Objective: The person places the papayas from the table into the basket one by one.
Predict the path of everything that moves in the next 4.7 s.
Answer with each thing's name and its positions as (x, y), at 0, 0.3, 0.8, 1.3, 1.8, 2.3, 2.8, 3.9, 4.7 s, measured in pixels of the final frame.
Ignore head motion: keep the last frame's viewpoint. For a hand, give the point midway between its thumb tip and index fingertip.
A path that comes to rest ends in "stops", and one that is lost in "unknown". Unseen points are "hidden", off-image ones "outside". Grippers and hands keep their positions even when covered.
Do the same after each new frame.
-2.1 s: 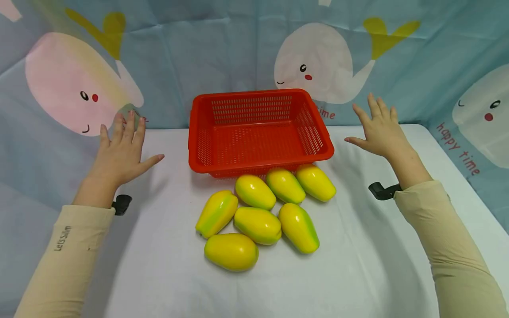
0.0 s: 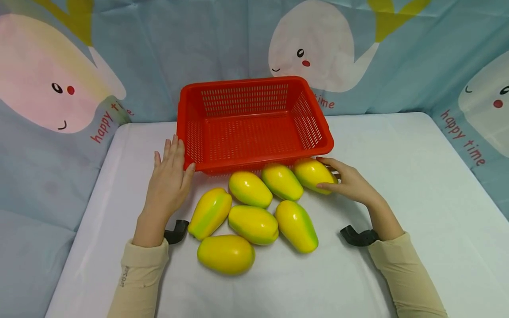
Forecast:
yellow-green papaya: (315, 176) (319, 175) (330, 172) (344, 165) (348, 162) (352, 158) (355, 153) (342, 135) (312, 128)
right hand: (313, 173) (318, 172) (330, 168) (343, 161) (349, 157) (355, 153) (357, 147) (346, 133) (313, 124)

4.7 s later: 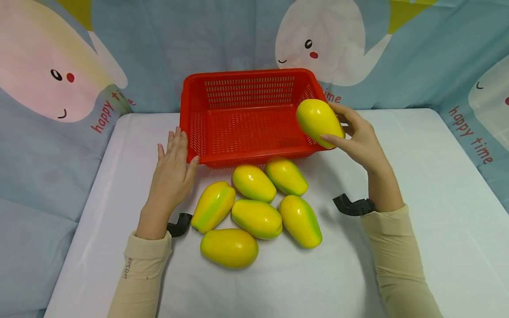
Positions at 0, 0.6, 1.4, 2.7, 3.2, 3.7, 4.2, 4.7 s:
yellow-green papaya: (320, 123) (305, 120) (294, 125) (293, 138) stops
right hand: (321, 119) (305, 115) (292, 122) (292, 127) (293, 127) (295, 125) (297, 132) (310, 154)

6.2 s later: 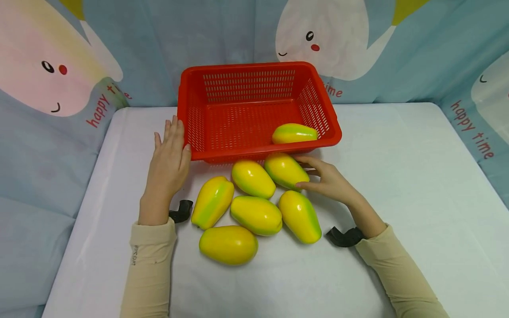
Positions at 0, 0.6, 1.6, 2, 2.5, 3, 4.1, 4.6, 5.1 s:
yellow-green papaya: (287, 171) (291, 171) (310, 166) (315, 166) (314, 167) (311, 170) (300, 164) (289, 157) (276, 144)
right hand: (291, 172) (295, 171) (316, 166) (320, 165) (321, 168) (319, 172) (309, 167) (299, 159) (287, 144)

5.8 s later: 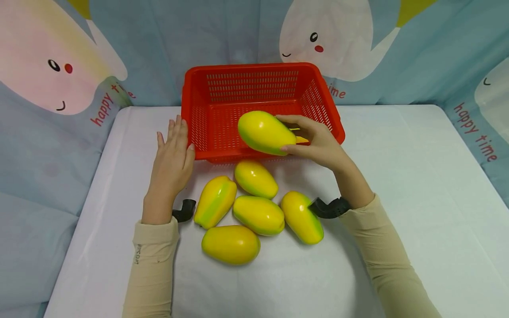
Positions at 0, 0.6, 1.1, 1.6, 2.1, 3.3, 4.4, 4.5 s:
yellow-green papaya: (266, 133) (264, 126) (261, 122) (258, 126) (258, 132) (258, 137) stops
right hand: (275, 133) (271, 126) (266, 121) (261, 126) (259, 131) (263, 128) (297, 158) (299, 162)

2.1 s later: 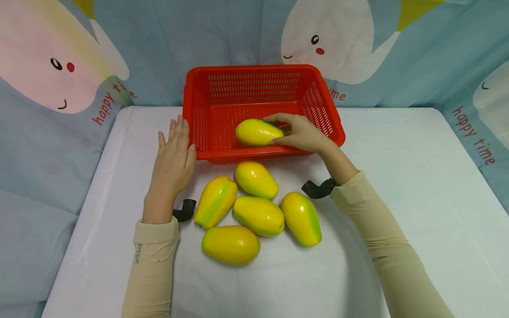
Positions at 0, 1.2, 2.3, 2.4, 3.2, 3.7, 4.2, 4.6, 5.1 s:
yellow-green papaya: (301, 219) (301, 219) (301, 219) (301, 219) (301, 219) (301, 219) (302, 218) (304, 210) (304, 206)
right hand: (261, 132) (265, 129) (298, 159) (300, 163) (307, 196) (305, 202) (300, 206) (296, 204) (294, 201)

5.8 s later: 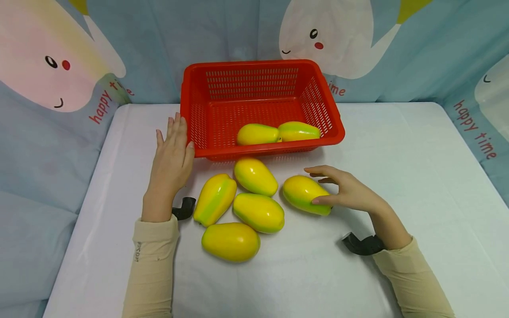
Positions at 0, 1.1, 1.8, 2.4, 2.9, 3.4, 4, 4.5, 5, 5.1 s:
yellow-green papaya: (307, 195) (308, 190) (308, 187) (303, 178) (293, 172) (280, 166) (263, 157) (248, 151) (232, 140) (229, 136)
right hand: (305, 188) (303, 186) (304, 184) (300, 176) (290, 171) (278, 166) (260, 157) (245, 150) (226, 137) (223, 133)

